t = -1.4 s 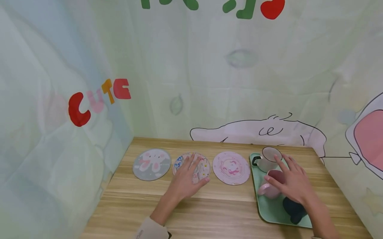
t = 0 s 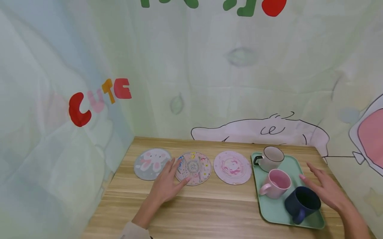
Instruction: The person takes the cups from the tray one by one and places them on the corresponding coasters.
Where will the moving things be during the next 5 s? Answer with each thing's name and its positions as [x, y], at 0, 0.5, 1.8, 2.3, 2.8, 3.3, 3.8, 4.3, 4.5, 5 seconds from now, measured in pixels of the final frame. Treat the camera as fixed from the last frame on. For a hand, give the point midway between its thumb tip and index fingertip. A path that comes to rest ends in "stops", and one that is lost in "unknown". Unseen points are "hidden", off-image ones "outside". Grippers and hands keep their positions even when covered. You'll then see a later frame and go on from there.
left hand: [178, 167] [177, 167] [181, 171] [183, 172] [188, 175] [190, 176] [190, 174] [190, 173] stops
right hand: [295, 167] [301, 170] [300, 176] [298, 175] stops

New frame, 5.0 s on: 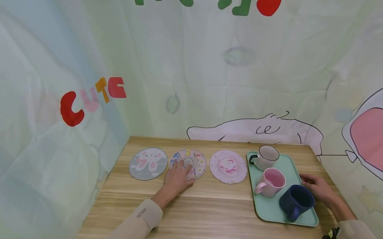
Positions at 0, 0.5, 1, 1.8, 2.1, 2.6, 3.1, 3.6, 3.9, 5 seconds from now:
left hand: [186, 171] [185, 170] [185, 169] [184, 168] [184, 168] [185, 168] [187, 169] [189, 165] [186, 161] [187, 163]

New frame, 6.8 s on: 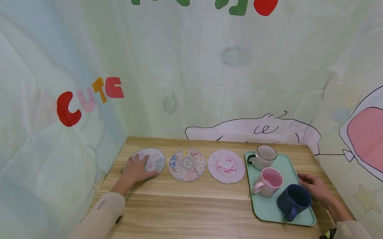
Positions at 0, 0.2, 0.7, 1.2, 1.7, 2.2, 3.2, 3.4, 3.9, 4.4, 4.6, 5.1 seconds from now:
left hand: [147, 163] [147, 164] [147, 163] [147, 163] [148, 164] [152, 156] [155, 156] [155, 157] [155, 157] [155, 158] [156, 158] [174, 158]

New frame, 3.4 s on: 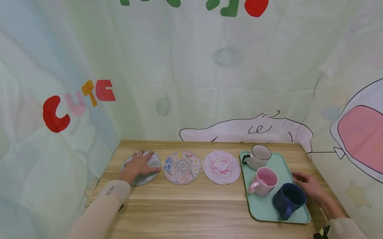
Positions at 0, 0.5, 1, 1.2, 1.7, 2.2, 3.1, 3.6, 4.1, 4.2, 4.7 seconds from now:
left hand: [150, 160] [150, 160] [149, 162] [151, 161] [169, 161] [194, 168] [211, 165] [216, 160] [222, 156] [224, 155] [233, 156]

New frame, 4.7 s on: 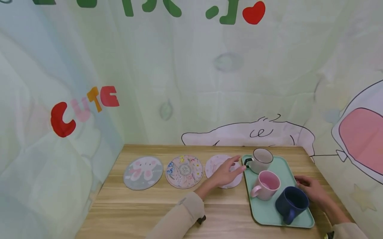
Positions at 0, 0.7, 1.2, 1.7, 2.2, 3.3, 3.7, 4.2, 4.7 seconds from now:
left hand: [235, 160] [240, 159] [244, 159] [244, 160] [245, 161] [244, 163] [245, 162] [241, 161] [239, 158]

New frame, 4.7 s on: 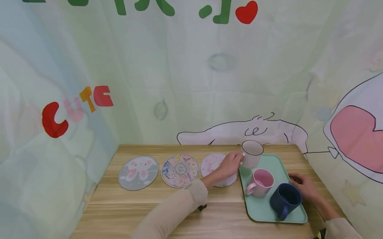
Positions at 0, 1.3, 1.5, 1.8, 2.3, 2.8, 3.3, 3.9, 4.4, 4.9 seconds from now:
white cup with black handle: [251, 154] [240, 154] [238, 154] [233, 153] [224, 152] [215, 150] [205, 149] [194, 150] [185, 150] [175, 150]
left hand: [234, 157] [225, 157] [223, 158] [217, 157] [209, 155] [200, 153] [191, 153] [179, 154] [169, 156] [159, 156]

